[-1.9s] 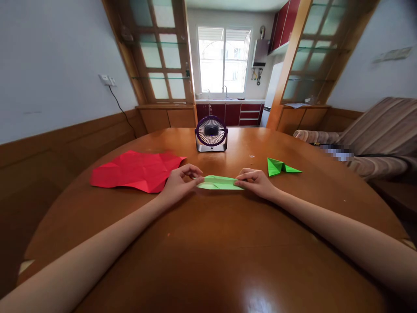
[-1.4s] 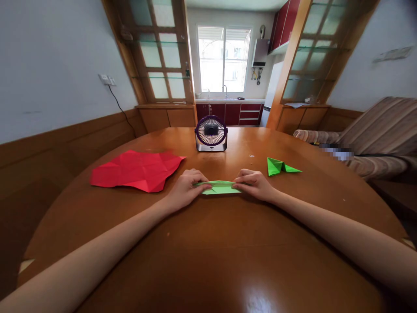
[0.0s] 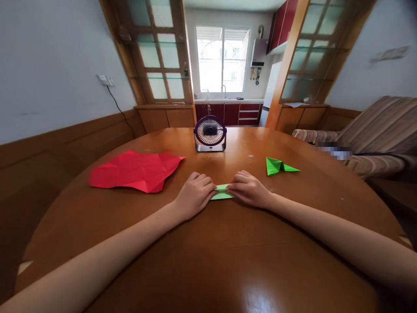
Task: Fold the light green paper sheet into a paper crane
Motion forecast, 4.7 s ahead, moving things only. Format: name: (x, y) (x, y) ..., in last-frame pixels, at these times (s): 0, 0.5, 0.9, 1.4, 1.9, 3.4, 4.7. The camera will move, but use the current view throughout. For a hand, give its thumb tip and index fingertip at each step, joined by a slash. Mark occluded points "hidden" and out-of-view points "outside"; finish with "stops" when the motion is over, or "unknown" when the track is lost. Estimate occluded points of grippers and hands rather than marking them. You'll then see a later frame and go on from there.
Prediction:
light green folded paper: (222, 192) (222, 184) (213, 179) (222, 188) (218, 187) (222, 192) (224, 184)
left hand: (218, 191)/(215, 192) (216, 185)/(219, 186) (214, 173)/(216, 174) (225, 185)/(226, 185) (223, 182)/(222, 181) (230, 192)/(227, 191) (218, 194)/(216, 184)
right hand: (230, 192)/(226, 192) (233, 183)/(227, 176) (232, 178)/(229, 168) (227, 183)/(232, 177) (225, 188)/(223, 187) (227, 183)/(229, 190) (235, 176)/(239, 165)

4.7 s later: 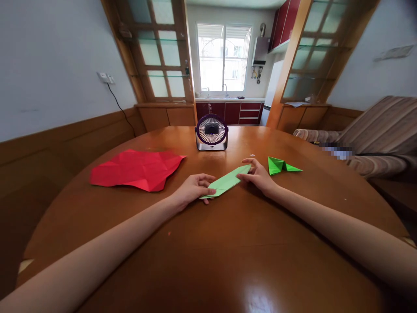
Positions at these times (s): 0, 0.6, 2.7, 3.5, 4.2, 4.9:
left hand: (221, 193)/(218, 183) (212, 197)/(212, 184) unknown
right hand: (237, 175)/(241, 164) (235, 189)/(222, 182) unknown

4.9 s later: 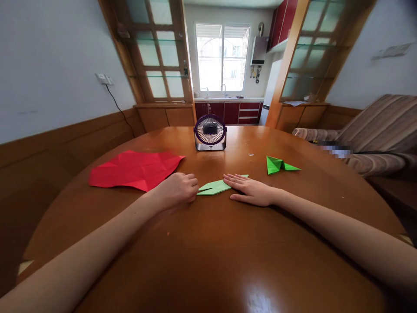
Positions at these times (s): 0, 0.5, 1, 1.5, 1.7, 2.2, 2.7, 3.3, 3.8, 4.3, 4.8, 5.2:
left hand: (196, 189)/(189, 194) (205, 186)/(204, 187) (206, 190)/(204, 193) (192, 192)/(195, 195) (186, 190)/(188, 195) (218, 197)/(222, 194) unknown

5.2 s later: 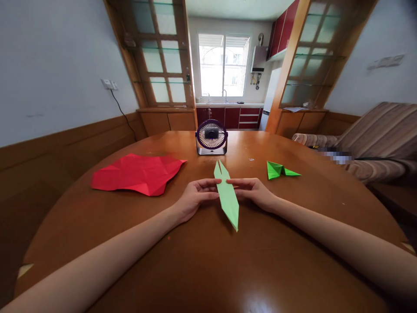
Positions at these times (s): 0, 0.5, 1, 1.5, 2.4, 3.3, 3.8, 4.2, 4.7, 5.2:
light green folded paper: (226, 194) (231, 194) (226, 195) (225, 193) (222, 202) (226, 198) (231, 197) (235, 193) (222, 172) (223, 188)
left hand: (221, 196)/(222, 183) (223, 194)/(223, 186) (226, 189)/(221, 188) (226, 188)/(214, 189) (227, 187)/(223, 190) (211, 173)/(209, 182) (214, 197)/(227, 189) (221, 198)/(231, 186) (220, 184)/(223, 182) (223, 187)/(226, 185)
right hand: (234, 194)/(226, 182) (234, 189)/(228, 185) (233, 192)/(228, 185) (230, 186)/(231, 187) (225, 193)/(227, 201) (227, 195)/(227, 195) (228, 190)/(228, 192) (230, 186)/(228, 190) (231, 188)/(229, 178) (230, 186)/(229, 184)

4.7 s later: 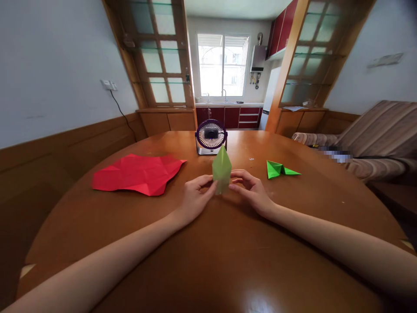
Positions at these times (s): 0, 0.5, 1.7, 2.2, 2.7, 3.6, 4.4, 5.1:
light green folded paper: (222, 172) (223, 188) (226, 205) (225, 210) (225, 200) (225, 185) (226, 181) (223, 190)
left hand: (220, 184)/(223, 181) (223, 187)/(226, 185) (225, 193)/(218, 188) (228, 190)/(226, 192) (223, 185)/(222, 187) (223, 189)/(214, 183) (226, 189)/(217, 183) (224, 186)/(224, 188)
right hand: (231, 187)/(229, 178) (230, 186)/(229, 183) (232, 190)/(230, 190) (228, 194)/(232, 184) (226, 194)/(227, 193) (235, 181)/(234, 177) (230, 190)/(225, 185) (228, 195)/(229, 193)

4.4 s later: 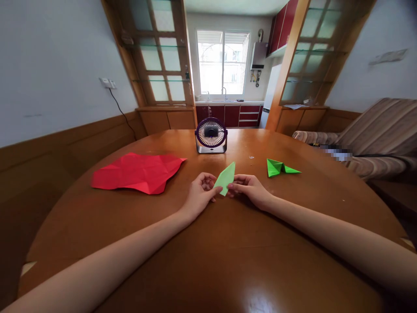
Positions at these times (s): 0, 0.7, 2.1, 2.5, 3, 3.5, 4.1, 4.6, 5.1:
light green folded paper: (225, 179) (223, 189) (226, 186) (226, 181) (224, 179) (219, 173) (219, 174) (224, 179) (228, 191)
left hand: (225, 187)/(217, 181) (224, 184)/(224, 186) (217, 182)/(216, 182) (213, 180)/(212, 175) (209, 178)/(209, 174) (225, 187)/(223, 181) (224, 187)/(222, 181) (220, 187)/(227, 185) (218, 191)/(225, 175)
right hand: (229, 188)/(225, 183) (228, 193)/(229, 192) (231, 187)/(230, 186) (232, 182)/(232, 183) (233, 178)/(234, 186) (232, 184)/(226, 179) (229, 192)/(220, 183) (231, 188)/(226, 187) (232, 188)/(225, 179)

